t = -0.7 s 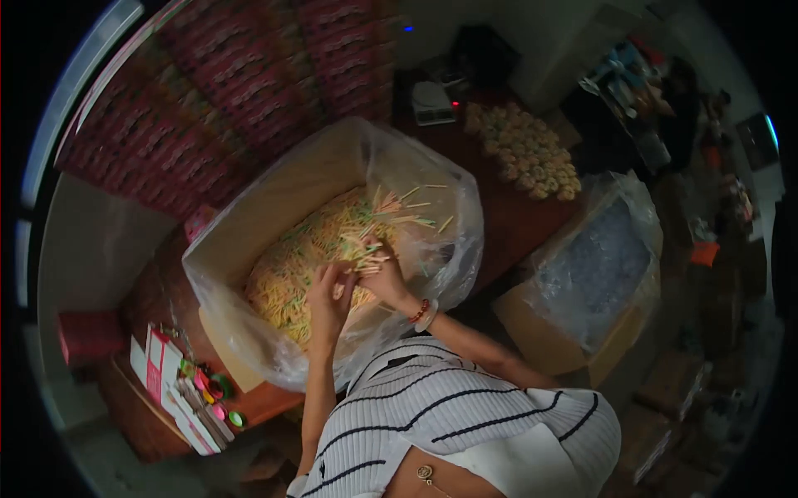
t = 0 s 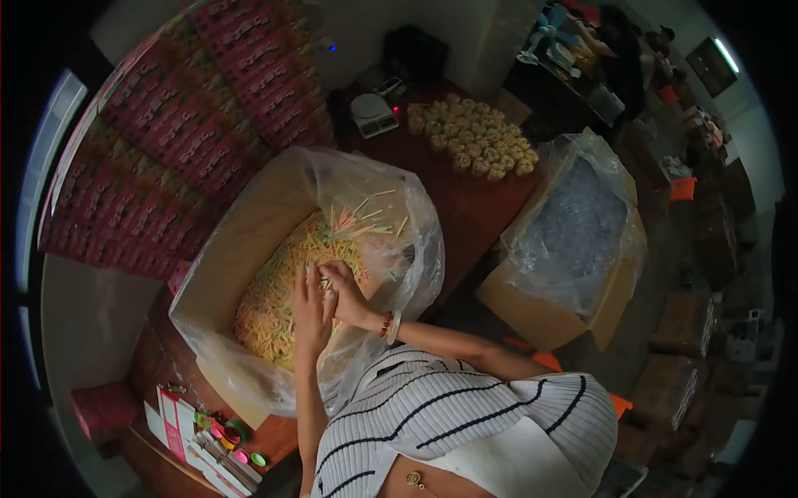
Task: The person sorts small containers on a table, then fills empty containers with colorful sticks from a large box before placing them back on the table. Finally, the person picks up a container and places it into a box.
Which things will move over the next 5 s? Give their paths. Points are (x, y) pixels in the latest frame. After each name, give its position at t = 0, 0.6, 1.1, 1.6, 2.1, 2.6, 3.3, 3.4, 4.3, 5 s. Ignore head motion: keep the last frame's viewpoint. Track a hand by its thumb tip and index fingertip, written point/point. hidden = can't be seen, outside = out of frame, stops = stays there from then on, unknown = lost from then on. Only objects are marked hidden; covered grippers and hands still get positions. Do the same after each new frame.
clear cup filled with colorful sticks: (328, 285) (344, 283) (356, 260) (403, 211) (416, 143) (421, 138) stops
left hand: (322, 292)/(308, 265) (346, 298)/(335, 274) (318, 274)/(305, 262) (295, 273)/(290, 262) (316, 295)/(315, 288) (458, 224)/(461, 214) (573, 245)/(576, 239) (572, 240)/(577, 229) (567, 191)/(577, 177) (568, 190)/(571, 175)
right hand: (316, 304)/(318, 265) (333, 298)/(333, 267) (345, 280)/(343, 247) (407, 215)/(412, 177) (422, 136)/(420, 123) (542, 225)/(556, 217) (578, 277)/(583, 272) (588, 271)/(597, 263) (595, 217)/(602, 196) (585, 205)/(595, 196)

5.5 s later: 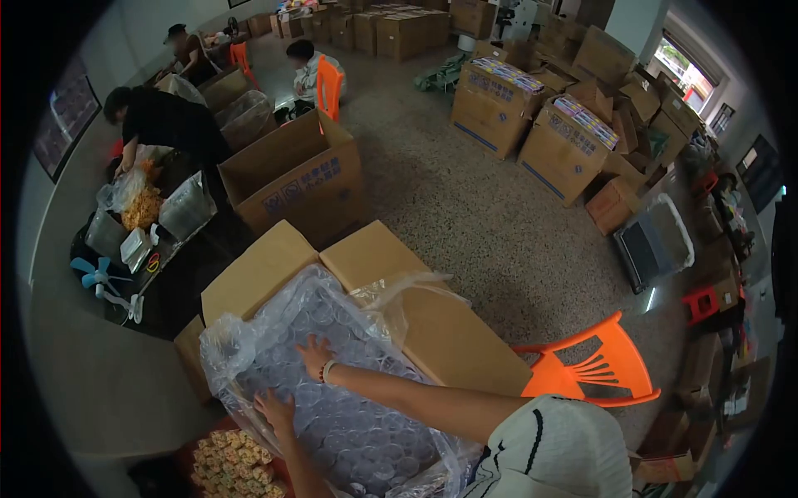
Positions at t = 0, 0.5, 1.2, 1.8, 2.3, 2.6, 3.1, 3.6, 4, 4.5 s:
bunch of empty clear plastic cups: (279, 398) (279, 399) (274, 445) hidden outside hidden hidden hidden hidden hidden
bunch of empty clear plastic cups: (313, 350) (316, 354) (324, 374) hidden outside hidden hidden hidden hidden hidden
left hand: (286, 397)/(270, 388) (291, 400)/(274, 392) (298, 471)/(272, 466) unknown
right hand: (312, 364)/(295, 344) (314, 361)/(300, 349) (334, 372)/(318, 370) unknown

